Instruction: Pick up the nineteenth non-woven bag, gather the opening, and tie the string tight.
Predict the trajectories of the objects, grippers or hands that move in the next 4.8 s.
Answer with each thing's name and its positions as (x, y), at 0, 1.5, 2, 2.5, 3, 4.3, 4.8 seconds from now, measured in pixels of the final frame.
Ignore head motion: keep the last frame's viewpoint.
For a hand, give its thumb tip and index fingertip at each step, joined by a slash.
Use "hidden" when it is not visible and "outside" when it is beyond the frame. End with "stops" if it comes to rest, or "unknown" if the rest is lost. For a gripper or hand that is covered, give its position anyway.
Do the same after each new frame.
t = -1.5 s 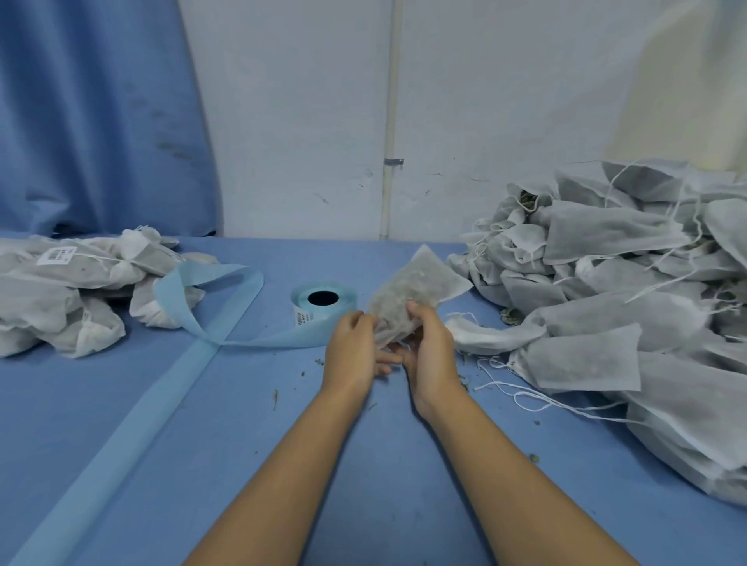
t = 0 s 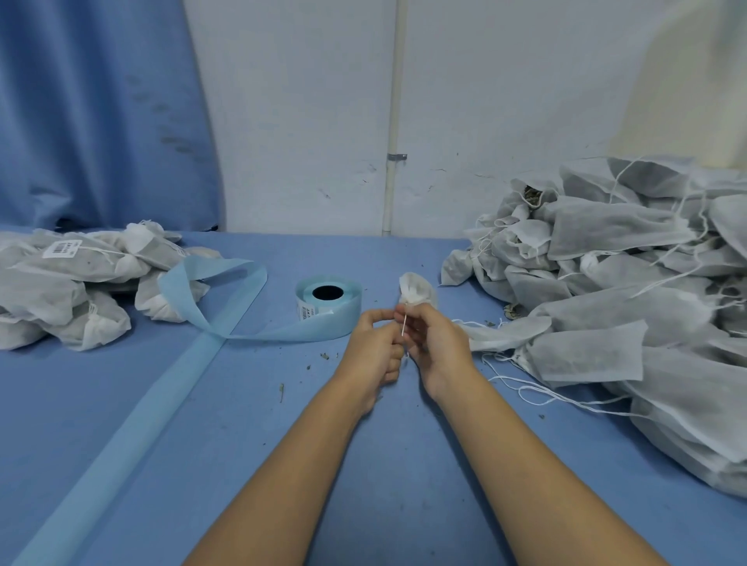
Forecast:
white non-woven drawstring bag: (418, 296) (396, 307) (392, 304) (393, 301) (380, 307) (392, 313) (362, 288)
left hand: (394, 338)/(401, 319) (362, 303)/(374, 313) (355, 300)/(365, 308) (360, 303)/(370, 310) (368, 305)/(375, 315) (372, 336)/(381, 307) (329, 272)/(327, 261)
right hand: (403, 311)/(397, 307) (396, 329)/(380, 300) (386, 337)/(358, 321) (391, 334)/(364, 315) (395, 309)/(382, 295) (412, 285)/(422, 263) (383, 305)/(388, 300)

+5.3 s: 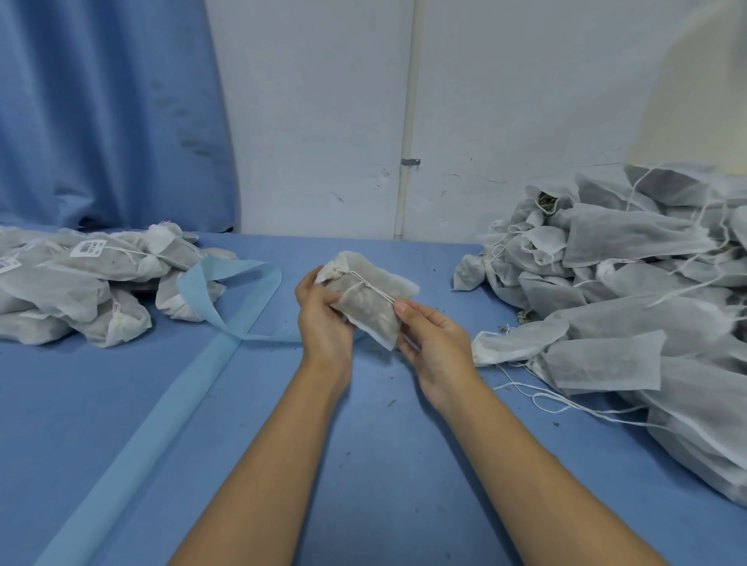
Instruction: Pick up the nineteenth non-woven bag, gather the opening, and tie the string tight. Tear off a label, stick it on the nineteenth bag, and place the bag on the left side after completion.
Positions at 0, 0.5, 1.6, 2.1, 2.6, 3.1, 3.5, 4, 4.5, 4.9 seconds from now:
white non-woven drawstring bag: (368, 298) (352, 299) (364, 345) (332, 329) (330, 327) (348, 336) (343, 334) (333, 318) (329, 315) (328, 310)
blue label roll with trailing backing strip: hidden hidden (339, 302) (354, 311) (361, 313) stops
small white barcode label: hidden hidden hidden (387, 337) (393, 336) (400, 336) (405, 335) (384, 306) (343, 324) (341, 323)
left hand: (337, 291)/(334, 270) (346, 283)/(350, 286) (362, 334)/(342, 350) (314, 309)/(307, 343) (312, 310)/(310, 329) (333, 323)/(325, 337) (326, 317)/(317, 333) (325, 307)/(325, 309) (333, 305)/(330, 306) (330, 295)/(335, 296)
right hand: (395, 305)/(397, 304) (375, 315)/(377, 315) (383, 337)/(366, 303) (405, 322)/(408, 315) (389, 342)/(388, 316) (389, 334)/(388, 302) (407, 329)/(399, 330) (376, 306)/(380, 305) (352, 332)/(339, 327) (342, 325)/(337, 319)

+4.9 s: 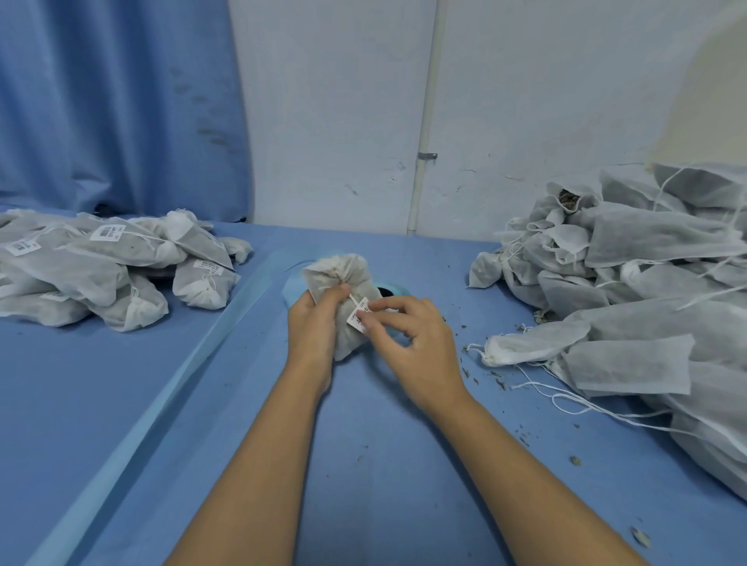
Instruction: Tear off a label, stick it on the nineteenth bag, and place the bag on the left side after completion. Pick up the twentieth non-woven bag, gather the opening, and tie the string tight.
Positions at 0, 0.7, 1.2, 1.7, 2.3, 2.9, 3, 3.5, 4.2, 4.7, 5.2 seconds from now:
white non-woven drawstring bag: (345, 302) (399, 276) (393, 279) (161, 188) (178, 203) stops
white non-woven drawstring bag: (536, 343) (536, 343) (536, 343) (536, 343) (560, 336) (479, 308) (450, 297) (434, 312) (468, 306) (461, 302) (459, 302)
small white barcode label: (360, 315) (398, 295) (399, 297) hidden hidden hidden hidden hidden hidden hidden hidden
left hand: (348, 287)/(354, 288) (397, 289)/(402, 291) (390, 288)/(382, 318) (371, 280)/(369, 252) (434, 326)/(455, 315) (430, 328)/(445, 330) (433, 307)/(450, 327) (419, 311)/(428, 312) (342, 286)/(323, 274) (432, 320)/(441, 329) (432, 333)/(446, 316)
right hand: (361, 318)/(356, 311) (403, 279)/(405, 283) (411, 278)/(402, 287) (430, 304)/(421, 300) (470, 313)/(462, 299) (478, 327)/(463, 282) (455, 317)/(442, 273) (484, 303)/(464, 311) (470, 302)/(463, 303) (466, 304)/(452, 301) (431, 322)/(425, 326)

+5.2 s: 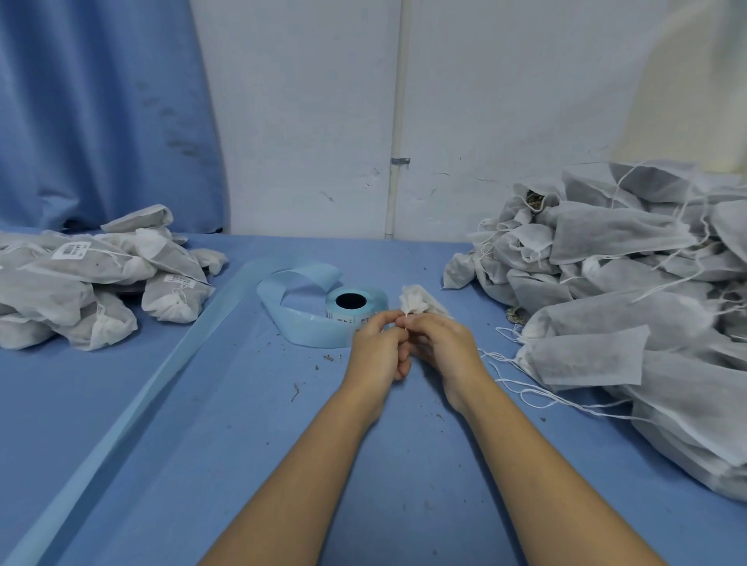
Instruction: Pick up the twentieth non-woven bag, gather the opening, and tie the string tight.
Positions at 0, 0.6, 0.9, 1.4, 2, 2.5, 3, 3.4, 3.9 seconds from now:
white non-woven drawstring bag: (423, 305) (430, 299) (417, 313) (420, 302) (417, 323) (411, 320) (408, 316) (403, 320) (405, 326)
left hand: (403, 336)/(415, 319) (394, 325)/(397, 337) (396, 315)/(393, 324) (407, 311)/(422, 312) (386, 308)/(393, 321) (384, 300)/(388, 311) (382, 312)/(394, 316) (383, 316)/(393, 321) (394, 325)/(402, 337)
right hand: (401, 325)/(395, 329) (431, 312)/(426, 312) (423, 323)/(424, 337) (434, 333)/(416, 310) (412, 337)/(400, 317) (412, 346)/(383, 322) (421, 346)/(391, 326) (419, 325)/(407, 309) (436, 306)/(430, 293)

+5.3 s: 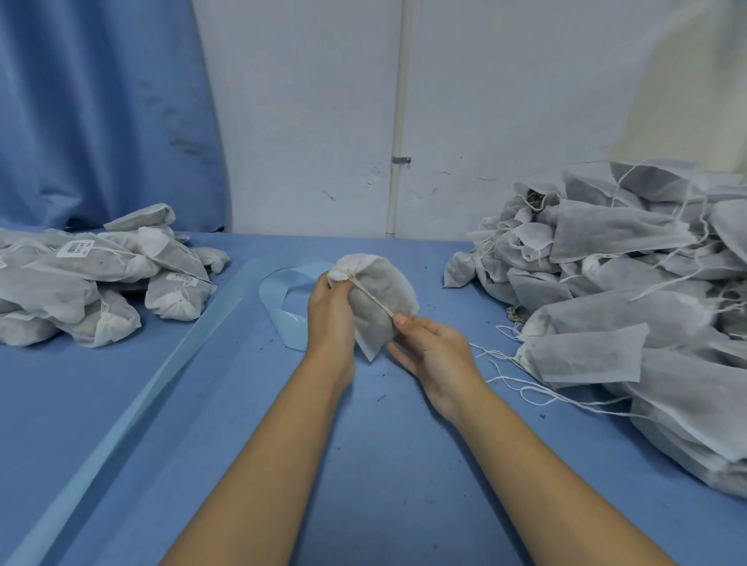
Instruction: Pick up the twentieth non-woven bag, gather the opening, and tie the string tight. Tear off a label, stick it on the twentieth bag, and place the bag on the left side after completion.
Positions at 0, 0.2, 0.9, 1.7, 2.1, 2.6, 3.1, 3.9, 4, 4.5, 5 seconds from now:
white non-woven drawstring bag: (376, 301) (377, 305) (354, 287) (341, 353) (342, 355) (341, 349) (339, 317) (337, 298) (338, 299) (357, 297) (374, 291)
small white barcode label: hidden hidden hidden hidden (374, 329) (379, 324) (390, 307) (382, 322) (374, 326) (367, 330) (378, 318)
left hand: (349, 278)/(362, 271) (346, 284)/(354, 278) (354, 282)/(355, 277) (329, 353)/(347, 330) (332, 355)/(357, 334) (325, 350)/(336, 344) (331, 316)/(336, 292) (341, 292)/(337, 280) (343, 294)/(338, 280) (367, 296)/(366, 285) (375, 298)/(377, 298)
right hand: (393, 320)/(390, 321) (393, 321)/(390, 320) (396, 314)/(391, 312) (370, 340)/(375, 314) (372, 338)/(377, 320) (369, 323)/(380, 327) (396, 309)/(398, 310) (377, 319)/(369, 303) (372, 323)/(369, 292) (358, 318)/(396, 283) (371, 307)/(375, 301)

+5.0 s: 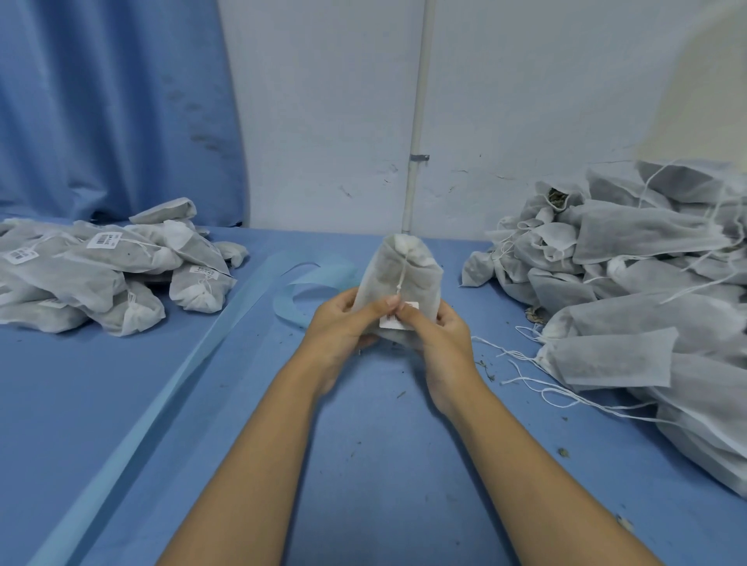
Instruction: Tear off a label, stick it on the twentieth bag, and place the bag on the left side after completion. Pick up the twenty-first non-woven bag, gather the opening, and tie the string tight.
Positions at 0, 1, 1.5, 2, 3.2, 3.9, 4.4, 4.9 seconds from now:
white non-woven drawstring bag: (399, 287) (185, 182) (152, 221) stops
white non-woven drawstring bag: (609, 359) (609, 359) (609, 360) (590, 363) (501, 324) (463, 309) (426, 302) (428, 309)
left hand: (399, 294)/(399, 295) (302, 264)/(254, 253) (429, 308)/(444, 308) (417, 319)/(433, 307) (424, 333)/(429, 341) (405, 322)/(402, 330) (431, 328)/(445, 309) (399, 299)/(408, 311)
right hand: (393, 304)/(396, 298) (411, 305)/(407, 308) (468, 336)/(469, 319) (464, 325)/(459, 308) (441, 311)/(434, 310) (448, 319)/(439, 334) (448, 330)/(440, 323) (441, 326)/(418, 314)

